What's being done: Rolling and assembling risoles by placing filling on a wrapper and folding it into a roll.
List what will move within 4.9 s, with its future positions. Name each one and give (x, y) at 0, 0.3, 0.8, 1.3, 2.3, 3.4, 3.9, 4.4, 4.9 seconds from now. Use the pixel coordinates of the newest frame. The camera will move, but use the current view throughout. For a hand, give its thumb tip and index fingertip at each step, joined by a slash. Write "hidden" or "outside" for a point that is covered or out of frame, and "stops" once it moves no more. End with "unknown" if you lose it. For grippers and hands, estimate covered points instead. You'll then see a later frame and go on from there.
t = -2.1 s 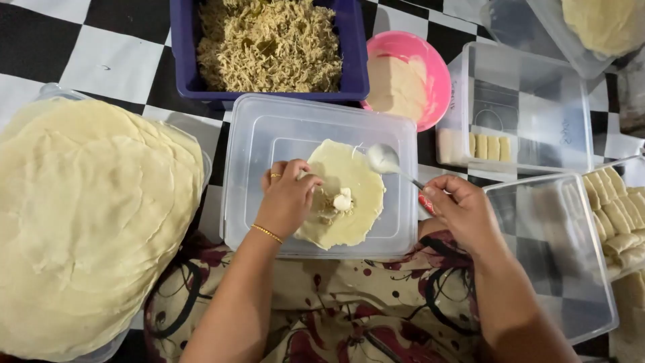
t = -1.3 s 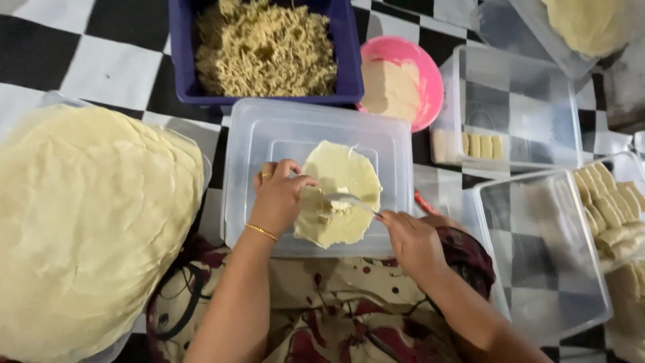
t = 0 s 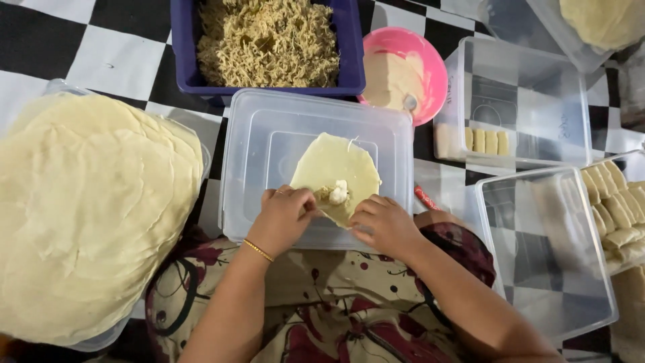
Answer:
left hand: (313, 217)/(310, 213) (307, 196)/(302, 186) (306, 189)/(312, 193) (307, 207)/(311, 196) (332, 217)/(334, 202) (329, 206)/(327, 194) (329, 207)/(320, 203) (311, 198)/(308, 192) (320, 206)/(319, 185)
right hand: (351, 228)/(354, 225) (360, 191)/(359, 185) (332, 205)/(327, 191) (333, 217)/(327, 199) (367, 199)/(366, 198) (337, 210)/(338, 194) (343, 189)/(342, 191) (329, 182)/(336, 184) (342, 214)/(341, 193)

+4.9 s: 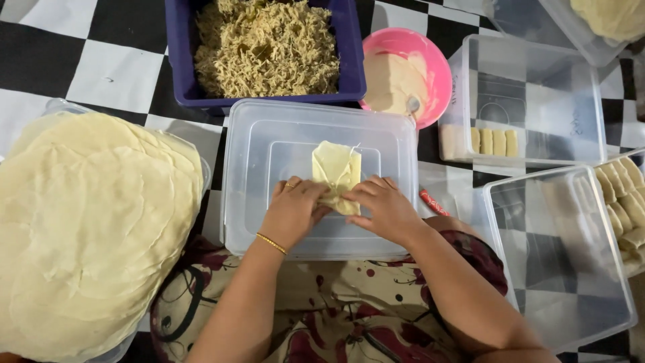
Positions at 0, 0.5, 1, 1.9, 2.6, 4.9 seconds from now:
risole wrapper: (337, 178) (337, 173) (341, 164) (341, 158) (402, 247) hidden
left hand: (328, 212)/(325, 191) (325, 198)/(320, 184) (323, 182)/(327, 165) (330, 165)/(328, 152) (339, 214)/(397, 206) (75, 236)/(66, 224)
right hand: (349, 220)/(348, 199) (353, 199)/(354, 183) (350, 185)/(346, 167) (354, 164)/(351, 157) (403, 326)/(419, 237) (509, 268)/(517, 255)

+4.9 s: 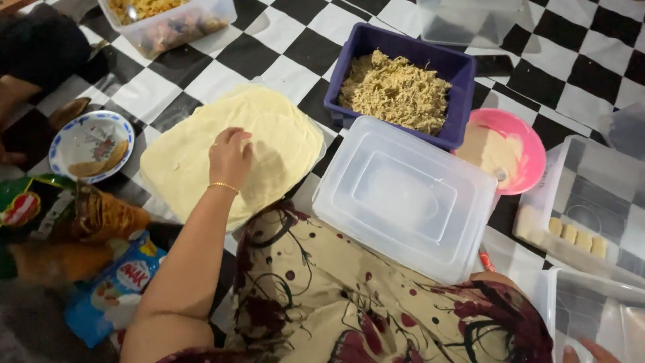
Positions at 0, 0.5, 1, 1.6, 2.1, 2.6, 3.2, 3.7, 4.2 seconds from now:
risole wrapper: hidden hidden (277, 148) (269, 148) (259, 155) (258, 224) (394, 249) (417, 189) (408, 205)
left hand: (250, 149)/(251, 140) (281, 122)/(278, 123) (272, 130)/(272, 126) (261, 143)/(261, 136) (245, 178)/(242, 173) (240, 209)/(237, 199) (385, 207)/(380, 207) (390, 208)/(392, 201) (382, 201)/(376, 193)
right hand: (565, 347)/(577, 338) (520, 308)/(529, 301) (519, 305)/(527, 297) (340, 174)/(342, 154) (275, 184)/(269, 173) (287, 209)/(278, 206) (436, 228)/(429, 229) (430, 223)/(428, 218) (426, 242)/(424, 228)

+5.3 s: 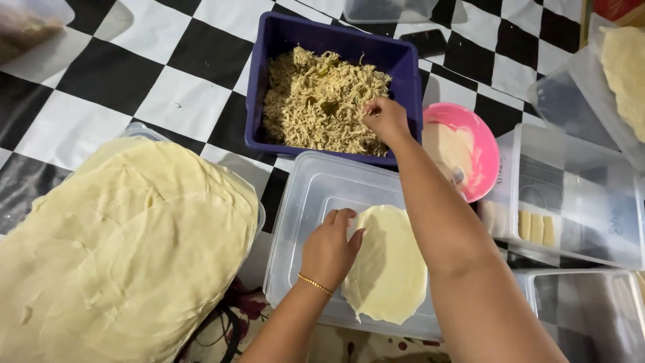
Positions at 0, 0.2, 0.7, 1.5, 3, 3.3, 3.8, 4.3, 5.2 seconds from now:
portion of shredded chicken filling: hidden hidden (380, 125) (387, 282) (391, 287) (388, 288) (387, 283) (389, 284) (383, 284)
left hand: (360, 234)/(352, 217) (361, 233)/(354, 217) (358, 233)/(353, 219) (375, 285)/(374, 261) (370, 288)/(370, 266) (369, 291)/(369, 272) (370, 285)/(371, 272) (371, 283)/(373, 275) (373, 288)/(366, 273)
right hand: (362, 123)/(363, 117) (351, 142)/(354, 121) (379, 122)/(382, 111) (398, 289)/(395, 276) (396, 128)/(391, 113) (397, 277)/(400, 272) (399, 301)/(400, 300) (406, 287)/(404, 282) (388, 300)/(386, 275)

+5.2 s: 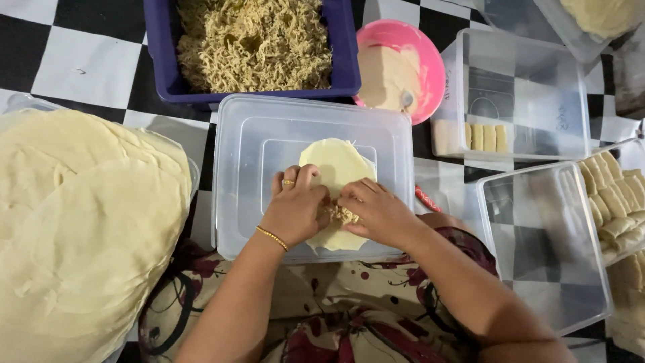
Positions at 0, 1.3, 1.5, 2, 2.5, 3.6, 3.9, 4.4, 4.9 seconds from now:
metal spoon: (405, 104) (416, 93) (423, 70) (389, 93) (387, 90) (403, 185) (427, 106) (415, 109) (415, 109)
left hand: (330, 217)/(321, 204) (324, 176)/(320, 159) (324, 175)/(320, 159) (323, 174)/(317, 158) (321, 174)/(317, 157) (310, 175)/(300, 165) (317, 244)/(311, 237) (319, 243)/(312, 229) (320, 221)/(314, 222)
right hand: (346, 225)/(341, 202) (425, 106)/(429, 107) (435, 89)/(434, 89) (404, 97)/(404, 104) (400, 100)/(399, 102) (421, 201)/(415, 196) (443, 124)/(438, 120) (359, 236)/(357, 231) (351, 238)/(352, 233)

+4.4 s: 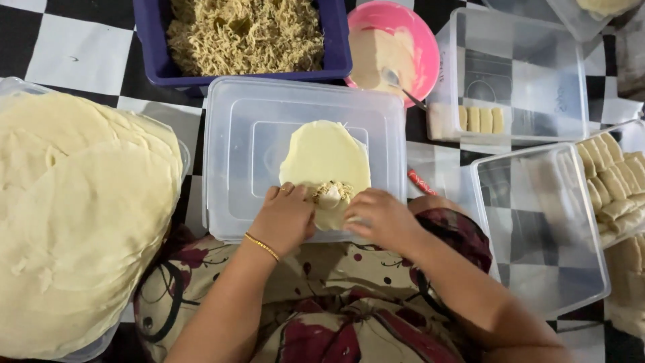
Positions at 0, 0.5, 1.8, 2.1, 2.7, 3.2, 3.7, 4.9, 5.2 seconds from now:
risole wrapper: (326, 175) (327, 170) (330, 166) (327, 162) (330, 163) (326, 162) (335, 163) (328, 162) (326, 161)
left hand: (311, 227)/(305, 214) (310, 204)/(304, 206) (308, 192)/(303, 190) (311, 186)/(304, 189) (307, 194)/(301, 197) (285, 200)/(284, 201) (327, 208)/(326, 199) (326, 212)/(323, 191) (323, 206)/(321, 188)
right hand: (349, 219)/(348, 214) (342, 222)/(342, 216) (348, 178)/(346, 178) (326, 204)/(324, 189) (327, 209)/(323, 193) (320, 206)/(311, 196) (377, 197)/(376, 195) (344, 199)/(342, 190) (341, 208)/(339, 186)

